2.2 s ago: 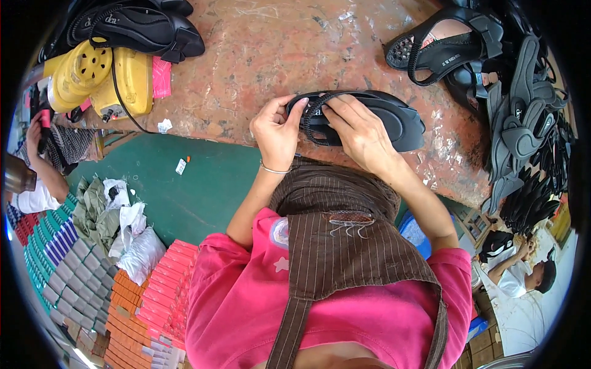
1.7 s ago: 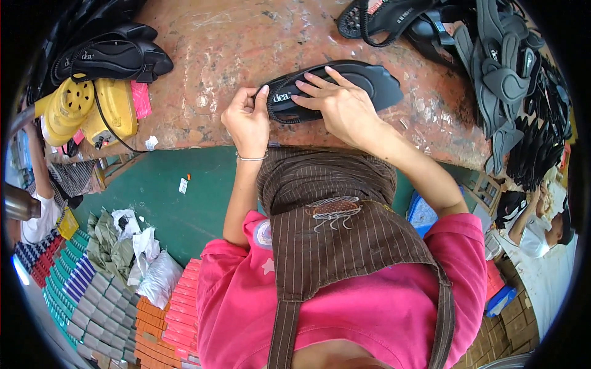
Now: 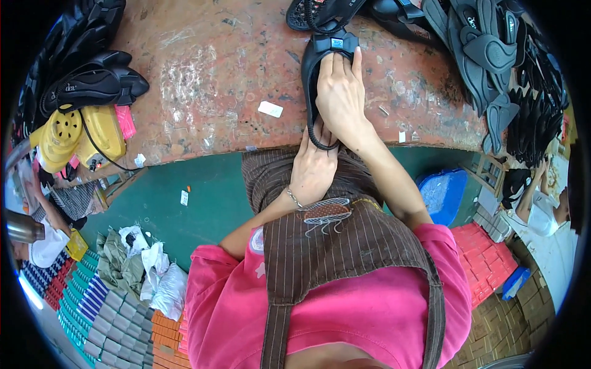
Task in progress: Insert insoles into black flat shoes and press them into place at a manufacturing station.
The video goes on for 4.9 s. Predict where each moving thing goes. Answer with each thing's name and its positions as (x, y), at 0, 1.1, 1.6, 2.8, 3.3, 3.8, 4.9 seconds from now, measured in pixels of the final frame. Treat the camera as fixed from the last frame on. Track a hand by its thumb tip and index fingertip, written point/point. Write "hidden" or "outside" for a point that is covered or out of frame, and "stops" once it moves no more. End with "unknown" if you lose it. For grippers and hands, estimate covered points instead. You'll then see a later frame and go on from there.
black slingback flat with bow: (328, 88) (298, 96) (178, 100) (186, 101) stops
black slingback flat with bow: (323, 11) (323, 11) (323, 11) (299, 109) (300, 111) (302, 112) (326, 82)
black padded insole: (325, 97) (294, 103) (176, 111) (184, 110) stops
black padded insole: hidden hidden (497, 41) (336, 114) (314, 110) (313, 112) (336, 122)
left hand: (333, 159)/(333, 131) (296, 156)/(277, 121) (179, 150)/(167, 157) (243, 127)/(232, 110) (256, 120)/(241, 106) (256, 104)/(248, 105) (337, 170)/(334, 152)
right hand: (327, 90)/(335, 55) (432, 76)/(424, 63) (497, 50)/(499, 44) (334, 129)/(322, 101) (295, 120)/(280, 104) (292, 126)/(271, 114) (337, 143)/(343, 135)

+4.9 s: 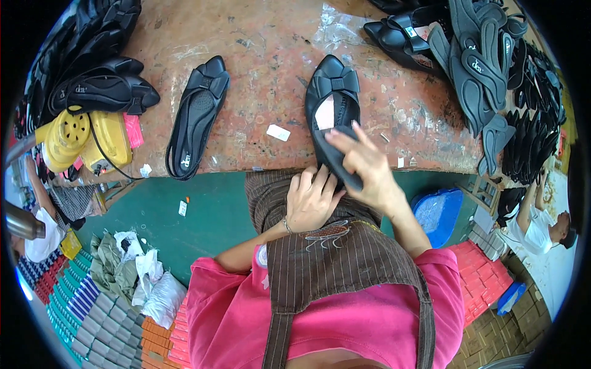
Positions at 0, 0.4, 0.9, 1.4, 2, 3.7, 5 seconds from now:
black slingback flat with bow: (333, 111) (332, 111) (332, 104) (337, 105) (337, 107) (178, 113) (172, 112)
black padded insole: (340, 148) (333, 131) (330, 118) (336, 114) (335, 119) hidden (172, 123)
black padded insole: hidden hidden hidden hidden hidden (518, 66) (478, 149)
black padded insole: hidden hidden hidden hidden hidden (463, 72) (362, 69)
left hand: (337, 193)/(336, 175) (340, 202)/(341, 176) (339, 181)/(335, 160) (338, 186)/(335, 162) (340, 181)/(335, 155) (185, 91)/(180, 59) (368, 84)/(376, 66)
right hand: (339, 168)/(346, 161) (332, 139)/(317, 114) (337, 123)/(337, 92) (337, 135)/(332, 92) (331, 103)/(332, 91) (495, 95)/(509, 98) (484, 155)/(480, 132)

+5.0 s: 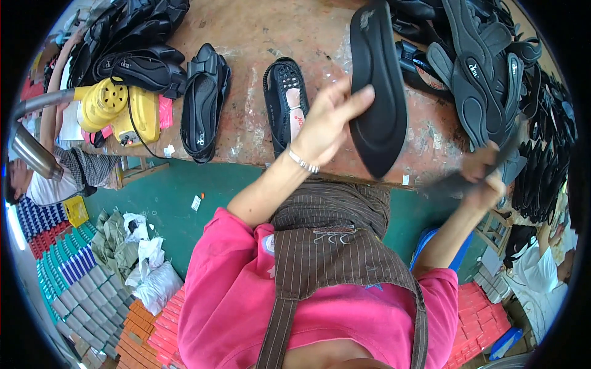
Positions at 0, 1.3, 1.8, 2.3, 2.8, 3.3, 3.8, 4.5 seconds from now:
black slingback flat with bow: (286, 106) (325, 127) (318, 125) (327, 125) (345, 110) (343, 105) (342, 107) (216, 70)
black padded insole: (480, 168) (341, 135) (342, 138) (345, 131) (354, 133) (349, 116) (348, 120) (197, 105)
black padded insole: (377, 88) (384, 46) stops
left hand: (370, 93)/(380, 79) (283, 126)/(279, 107) (289, 117)/(282, 109) (286, 109)/(283, 115) (348, 191)/(343, 180) (347, 190)/(350, 164) (345, 188)/(349, 172) (328, 143)/(312, 150)
right hand: (486, 173)/(483, 151) (318, 139)/(313, 123) (314, 140)/(306, 121) (332, 144)/(320, 125) (368, 149)/(371, 143) (356, 118)/(361, 91) (349, 117)/(355, 92) (370, 90)/(367, 74)

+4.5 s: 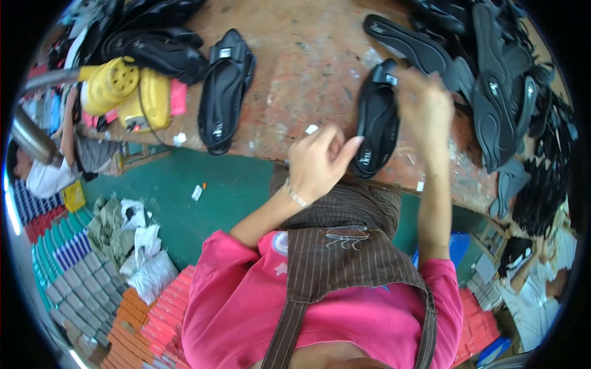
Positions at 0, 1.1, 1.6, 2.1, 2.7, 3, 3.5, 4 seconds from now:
black slingback flat with bow: hidden outside (347, 90) (368, 125) (361, 129) (364, 131) (379, 127) (396, 125)
black padded insole: (408, 44) (420, 164) (439, 172) (405, 159) (373, 137) (373, 135) (384, 127) (387, 155)
left hand: (353, 145)/(335, 150) (368, 0)/outside (369, 135)/(374, 107) (311, 126)/(315, 111) (322, 113)/(317, 98) (326, 98)/(320, 97) (330, 126)/(321, 133) (369, 204)/(376, 183)
right hand: (396, 96)/(394, 80) (433, 159)/(413, 124) (460, 161)/(429, 150) (386, 158)/(386, 141) (343, 130)/(342, 113) (343, 133)/(333, 115) (392, 115)/(396, 101) (383, 180)/(387, 175)

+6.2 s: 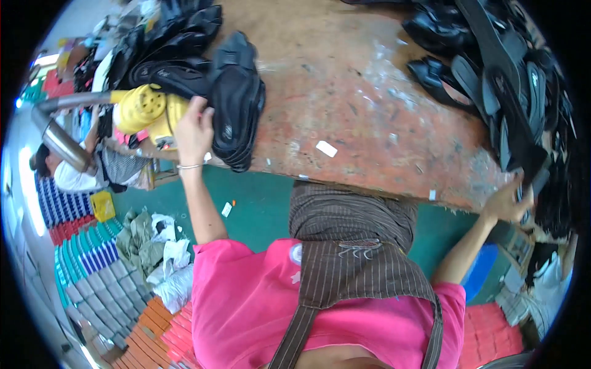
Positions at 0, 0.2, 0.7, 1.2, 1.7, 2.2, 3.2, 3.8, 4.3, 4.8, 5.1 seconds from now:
black slingback flat with bow: (439, 30) (439, 30) (446, 29) (335, 124) (371, 139) (373, 143) (381, 136) (400, 129) (398, 123) stops
black padded insole: (517, 129) (531, 174) (493, 192) (461, 173) (401, 158) (385, 145) (391, 135) (396, 155) (394, 134) stops
left hand: (208, 107)/(204, 103) (211, 118)/(203, 105) (447, 45)/(459, 30) (379, 158)/(372, 136) (314, 142)/(314, 124) (332, 137)/(323, 120) (333, 127)/(328, 133) (383, 206)/(387, 186) (383, 201)/(388, 178) (380, 198)/(385, 179) (380, 196)/(388, 174)
right hand: (524, 171)/(528, 179) (525, 181)/(539, 187) (484, 186)/(476, 195) (478, 165)/(461, 142) (385, 164)/(381, 147) (358, 145)/(352, 131) (378, 142)/(372, 126) (391, 174)/(388, 163) (398, 133)/(405, 110) (398, 129)/(402, 104) (394, 115)/(397, 106)

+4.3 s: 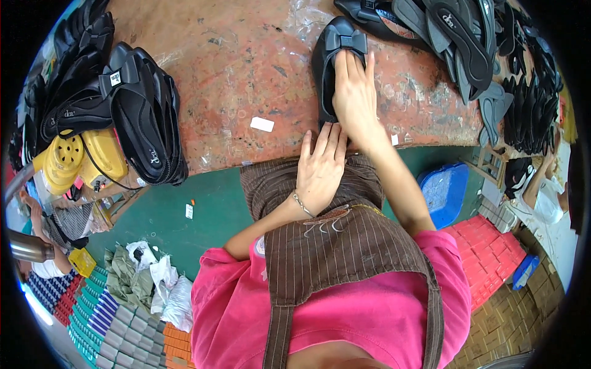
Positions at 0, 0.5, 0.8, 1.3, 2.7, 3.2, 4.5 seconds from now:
black slingback flat with bow: (337, 72) (338, 75) (334, 74) (329, 79) (130, 119) stops
black slingback flat with bow: (377, 18) (377, 18) (377, 18) (378, 18) (328, 66) (328, 66) (297, 125)
black padded insole: (335, 85) (335, 87) (333, 85) (329, 89) (134, 130) stops
black padded insole: (460, 46) (460, 46) (460, 46) (460, 46) (342, 42) (379, 30) (410, 61)
black padded insole: hidden hidden hidden hidden (449, 87) (449, 136) (320, 121)
left hand: (342, 159)/(340, 134) (338, 157)/(337, 135) (337, 155)/(340, 130) (314, 94)/(302, 89) (421, 73)/(421, 44) (440, 43)/(425, 39) (243, 144)/(238, 128)
right hand: (340, 83)/(342, 56) (338, 78)/(337, 51) (330, 64)/(332, 53) (406, 47)/(404, 32) (431, 89)/(435, 70) (455, 146)/(462, 140) (305, 138)/(289, 128)

